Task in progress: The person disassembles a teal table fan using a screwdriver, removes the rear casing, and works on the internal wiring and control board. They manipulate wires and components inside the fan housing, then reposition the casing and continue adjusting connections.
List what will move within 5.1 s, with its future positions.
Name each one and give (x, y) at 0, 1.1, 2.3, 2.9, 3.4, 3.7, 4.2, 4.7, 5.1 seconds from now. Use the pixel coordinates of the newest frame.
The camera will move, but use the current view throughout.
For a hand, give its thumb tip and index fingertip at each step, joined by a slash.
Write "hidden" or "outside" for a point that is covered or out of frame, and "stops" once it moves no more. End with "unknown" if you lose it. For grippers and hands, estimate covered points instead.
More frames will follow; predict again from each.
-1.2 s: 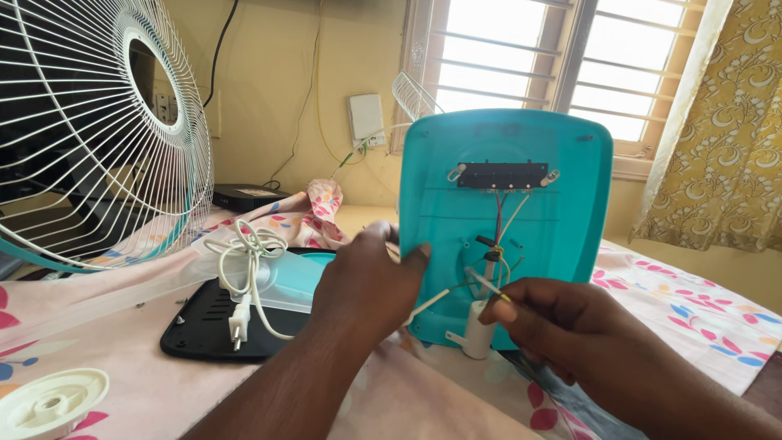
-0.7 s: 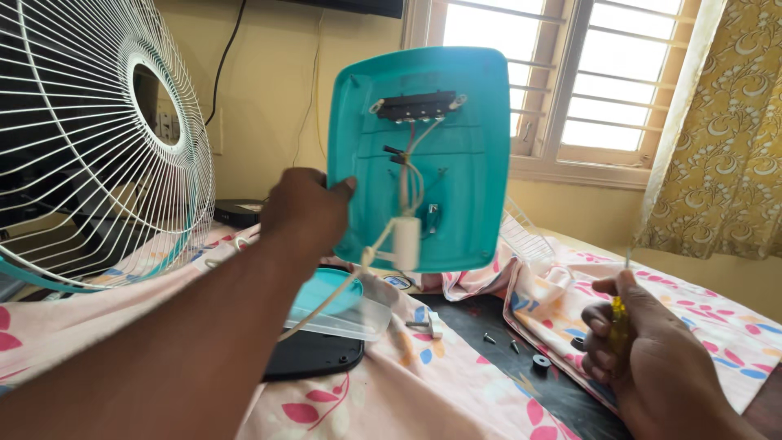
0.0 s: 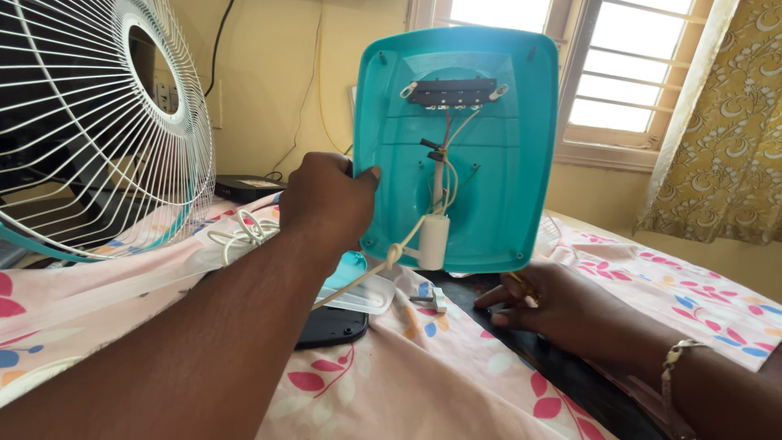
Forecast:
teal table fan body with open base: (452, 153) (477, 161) (514, 201) (513, 216) (514, 216) (510, 220) (507, 219) (505, 221) (509, 227)
yellow-handled screwdriver: (525, 290) (569, 273) (624, 285) (693, 269) (640, 205) (587, 140) (559, 139) (547, 135) (548, 148)
small metal screw: hidden hidden hidden hidden (546, 175) (486, 160) (470, 150) (469, 155) (468, 159)
left hand: (379, 172)/(367, 202) (398, 182)/(387, 204) (425, 218)/(412, 208) (467, 164)/(432, 100) (459, 156)/(437, 107) (460, 159)/(440, 109) (457, 162)/(443, 102) (452, 165)/(436, 101) (467, 149)/(457, 188)
right hand: (497, 315)/(502, 296) (532, 309)/(574, 300) (589, 270)/(583, 265) (654, 225)/(682, 249) (586, 185)/(625, 191) (506, 170)/(565, 166) (477, 162)/(531, 164) (481, 159)/(523, 148) (474, 161)/(525, 163)

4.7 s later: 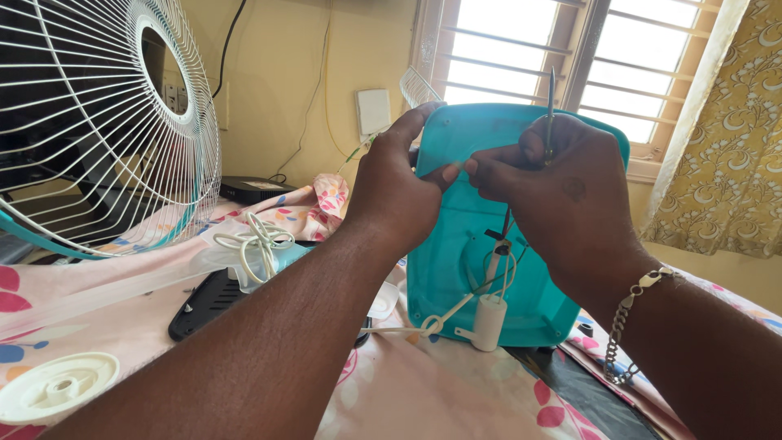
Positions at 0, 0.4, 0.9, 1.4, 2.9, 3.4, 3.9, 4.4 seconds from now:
yellow-handled screwdriver: (547, 144) (548, 157) (553, 167) (550, 165) (555, 161) (535, 167) stops
left hand: (453, 171)/(439, 108) (469, 156)/(458, 194) (471, 179)/(468, 190) (472, 168)/(455, 186) (457, 160)/(452, 159) (457, 159)/(443, 166) (459, 161)/(451, 166) (470, 162)/(454, 166)
right hand: (483, 166)/(524, 157) (475, 168)/(525, 171) (480, 184)/(528, 174) (486, 185)/(531, 173) (500, 193)/(536, 176) (471, 177)/(487, 156) stops

